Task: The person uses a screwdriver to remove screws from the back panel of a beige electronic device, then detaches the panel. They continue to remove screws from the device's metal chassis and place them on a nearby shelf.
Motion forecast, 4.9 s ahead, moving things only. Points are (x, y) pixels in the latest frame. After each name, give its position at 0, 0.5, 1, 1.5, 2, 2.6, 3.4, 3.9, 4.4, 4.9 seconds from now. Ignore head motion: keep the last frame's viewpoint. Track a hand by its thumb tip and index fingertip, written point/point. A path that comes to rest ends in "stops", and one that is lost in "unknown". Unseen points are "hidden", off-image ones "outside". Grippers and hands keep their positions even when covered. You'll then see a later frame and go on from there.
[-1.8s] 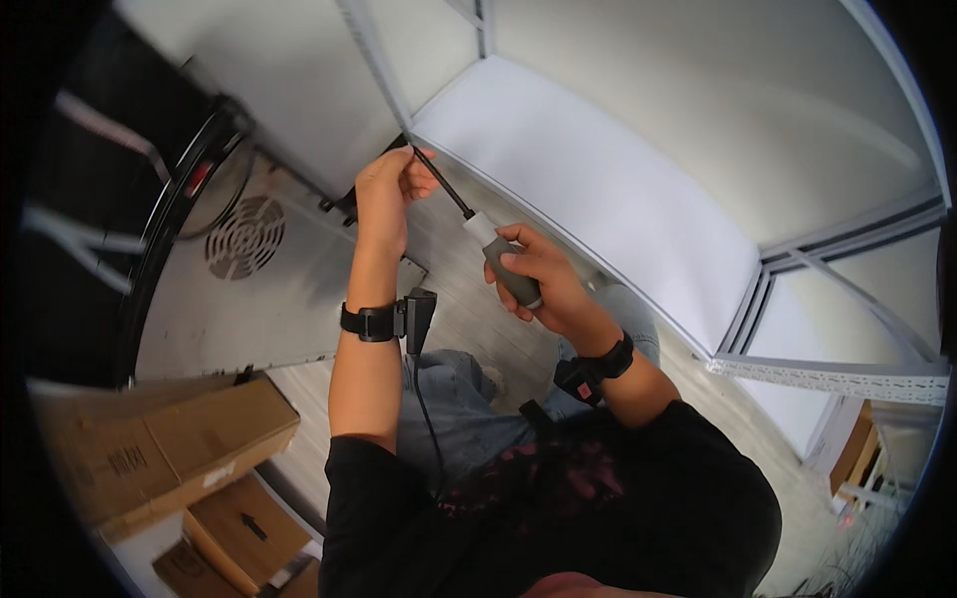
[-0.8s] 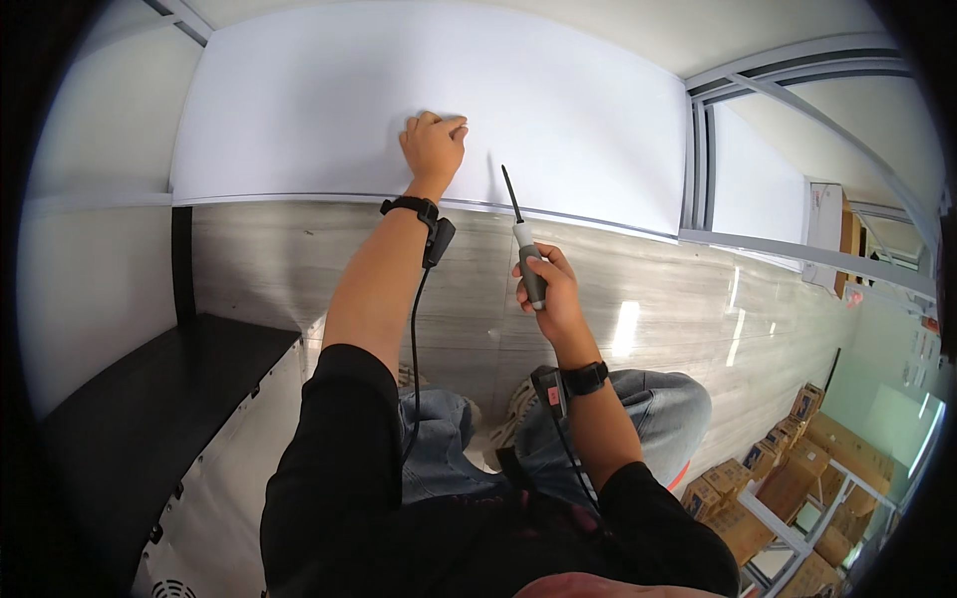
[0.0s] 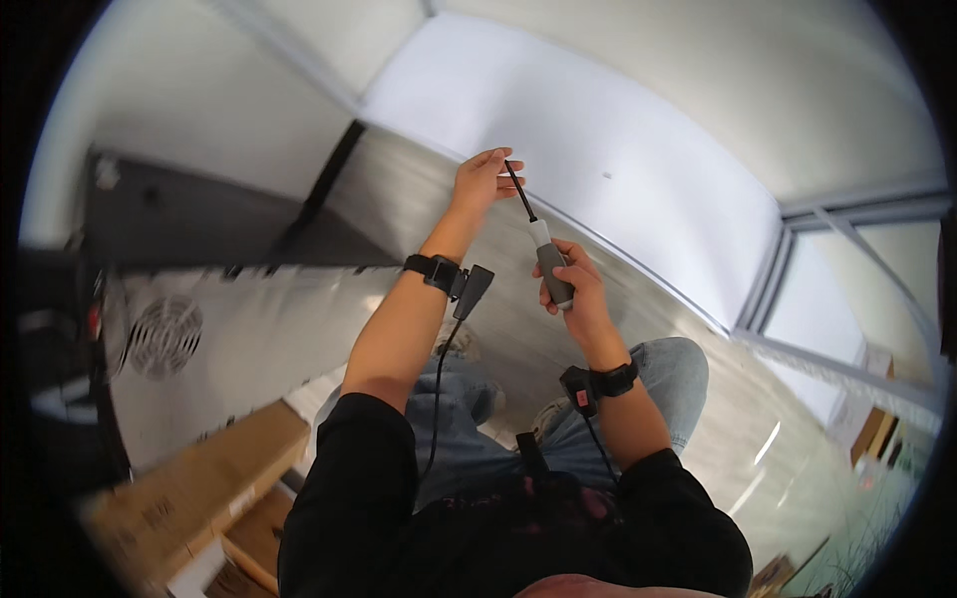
gray-handled screwdriver: (540, 232) (356, 324) (323, 315) (320, 311) (315, 320) (319, 319) (325, 318) stops
small metal screw: hidden hidden (238, 251) (232, 258) (229, 261) (224, 264) (226, 262) (225, 270) stops
left hand: (502, 151)/(514, 151) (265, 266)/(284, 236) (242, 263)/(261, 232) (238, 260)/(262, 229) (251, 258)/(262, 234) (252, 256)/(265, 233) (248, 253)/(267, 231) (249, 255)/(267, 233) (246, 258)/(262, 234) (238, 260)/(260, 235)
right hand: (558, 268)/(548, 243) (403, 354)/(384, 319) (363, 351)/(344, 320) (371, 330)/(342, 326) (344, 379)/(332, 319) (347, 370)/(337, 313) (347, 354)/(344, 313) (346, 365)/(343, 319) (348, 375)/(342, 324) (355, 368)/(347, 320)

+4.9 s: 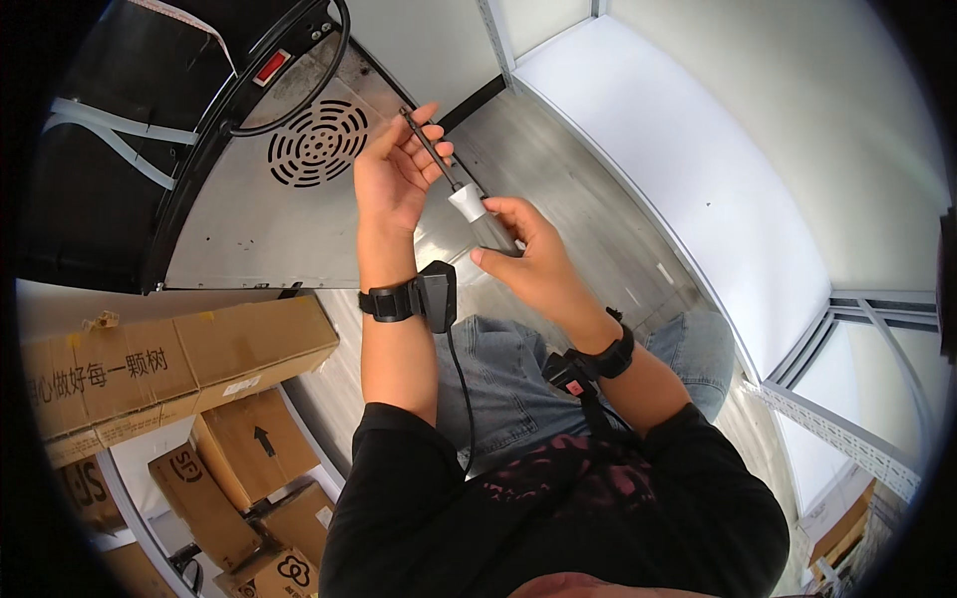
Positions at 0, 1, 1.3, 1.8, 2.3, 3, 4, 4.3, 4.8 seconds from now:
gray-handled screwdriver: (468, 202) (616, 218) (694, 269) (685, 313) (671, 263) (506, 227) (485, 211) (486, 211) (479, 207)
small metal screw: (402, 109) (602, 125) (694, 177) (696, 206) stops
left hand: (400, 119)/(429, 108) (578, 117)/(587, 120) (681, 174)/(682, 173) (688, 210)/(687, 206) (651, 194)/(652, 196) (459, 171)/(475, 168) (431, 147)/(445, 142) (432, 145)/(445, 141) (440, 147)/(444, 141)
right hand: (476, 254)/(484, 210) (616, 258)/(628, 227) (680, 295)/(693, 282) (671, 329)/(682, 324) (663, 286)/(670, 275) (531, 259)/(525, 235) (524, 238)/(500, 221) (529, 235)/(502, 221) (496, 251)/(500, 218)

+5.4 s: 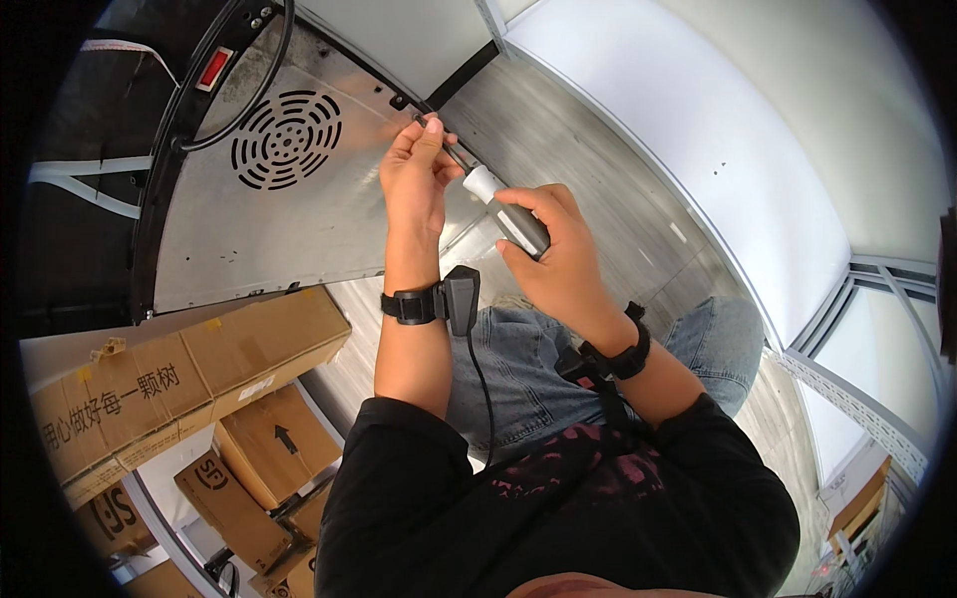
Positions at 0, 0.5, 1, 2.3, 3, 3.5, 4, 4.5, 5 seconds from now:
gray-handled screwdriver: (481, 182) (489, 185) (490, 188) (492, 193) (518, 202) (681, 225) (703, 289) (675, 236) (526, 213)
small metal screw: (417, 118) (418, 116) (418, 115) (417, 118) (450, 121) (676, 146) (712, 175) stops
left hand: (433, 123)/(437, 117) (434, 123)/(439, 118) (434, 123)/(438, 117) (421, 130)/(437, 120) (439, 120)/(461, 118) (662, 137)/(665, 140) (700, 174)/(699, 170) (643, 154)/(646, 157) (470, 162)/(484, 157)
right hand: (506, 236)/(515, 182) (504, 234)/(511, 189) (509, 239)/(514, 194) (507, 241)/(510, 204) (545, 242)/(538, 209) (687, 258)/(687, 243) (697, 311)/(702, 304) (678, 261)/(680, 250) (555, 231)/(545, 223)

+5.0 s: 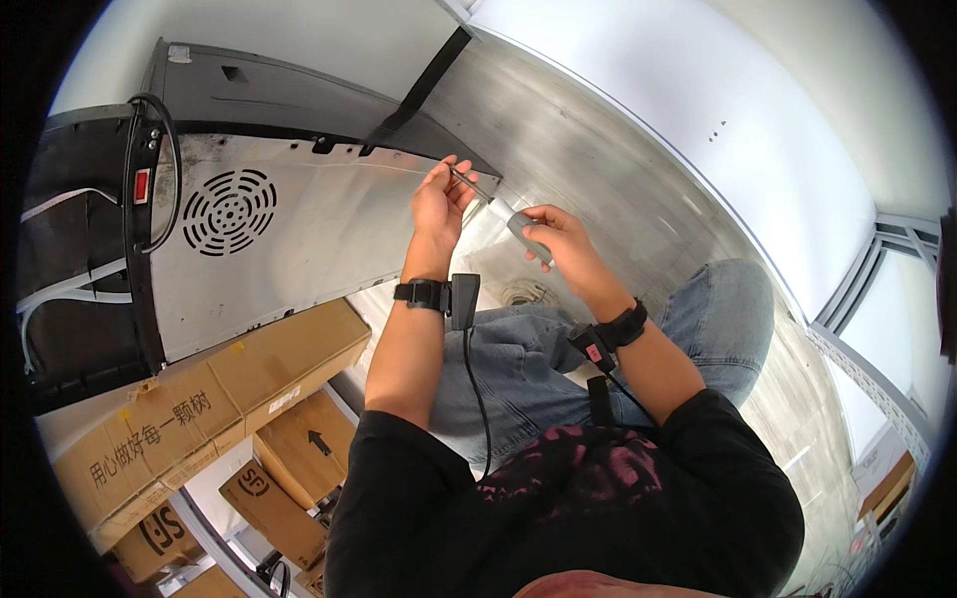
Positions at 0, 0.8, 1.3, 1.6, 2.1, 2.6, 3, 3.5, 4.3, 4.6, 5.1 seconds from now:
gray-handled screwdriver: (501, 209) (467, 205) (464, 204) (462, 208) (469, 205) (467, 210) (466, 212) (470, 209) (566, 204) (670, 222) (703, 273)
small metal screw: hidden (400, 155) (400, 155) (398, 154) (400, 154) (400, 152) (402, 154) (403, 155) (524, 138) (661, 127) (705, 147)
left hand: (440, 164)/(455, 156) (405, 158)/(416, 150) (410, 156)/(419, 151) (412, 156)/(416, 150) (417, 153)/(419, 154) (422, 153)/(425, 152) (422, 152)/(424, 153) (410, 151)/(420, 150) (515, 128)/(522, 128) (652, 126)/(652, 128) (697, 148)/(696, 140)
right hand: (529, 227)/(521, 217) (497, 224)/(485, 214) (483, 231)/(483, 209) (489, 232)/(492, 209) (477, 236)/(489, 206) (479, 234)/(482, 218) (475, 243)/(482, 219) (482, 240)/(484, 221) (590, 220)/(573, 209) (683, 243)/(670, 230) (707, 294)/(700, 278)

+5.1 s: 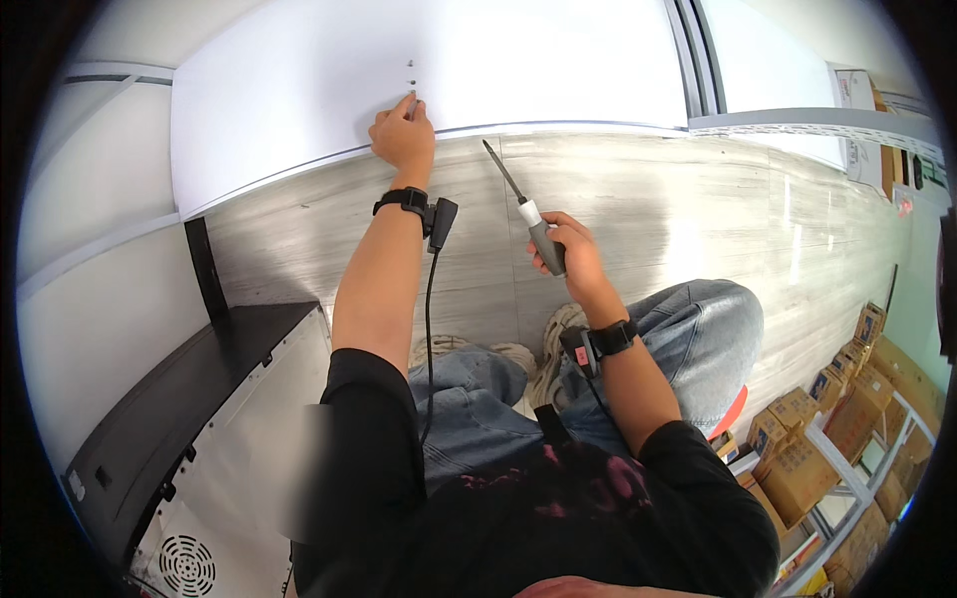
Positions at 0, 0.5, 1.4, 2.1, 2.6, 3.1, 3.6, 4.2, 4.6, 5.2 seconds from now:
gray-handled screwdriver: (531, 214) (425, 238) (315, 363) stops
left hand: (419, 108)/(412, 101) (350, 196)/(360, 188) (263, 368)/(265, 353) (262, 365)/(264, 355) (262, 362)/(265, 356) (262, 352)/(262, 347) (260, 358)/(261, 353) stops
right hand: (553, 228)/(534, 218) (452, 244)/(439, 237) (333, 368)/(329, 361) (334, 353)/(330, 363) (335, 374)/(325, 352) (337, 364)/(338, 351) (337, 369)/(331, 361) (335, 359)/(328, 346) (341, 365)/(334, 353) (339, 366)/(335, 353)

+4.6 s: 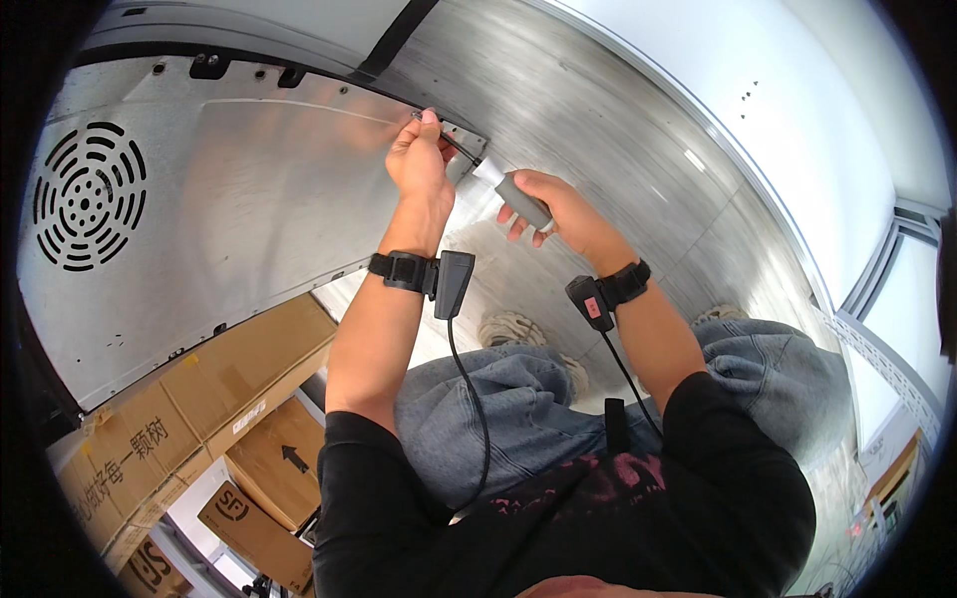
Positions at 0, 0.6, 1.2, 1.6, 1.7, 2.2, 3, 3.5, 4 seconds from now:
gray-handled screwdriver: (489, 172) (487, 175) (490, 177) (515, 169) (542, 162) (712, 211) (603, 164) (510, 182) (508, 180)
small metal screw: (416, 114) (416, 114) (427, 117) (450, 108) (490, 95) (734, 109) stops
left hand: (431, 110)/(435, 114) (427, 111)/(434, 112) (416, 117)/(433, 114) (440, 104)/(454, 100) (477, 90)/(488, 87) (715, 109)/(712, 102) (556, 100)/(570, 98) (455, 139)/(463, 129) (456, 134)/(464, 127)
right hand: (513, 198)/(503, 184) (510, 197)/(501, 185) (506, 205)/(506, 187) (529, 203)/(530, 176) (558, 194)/(556, 169) (705, 228)/(704, 220) (613, 185)/(610, 178) (538, 195)/(530, 192) (541, 192)/(526, 194)

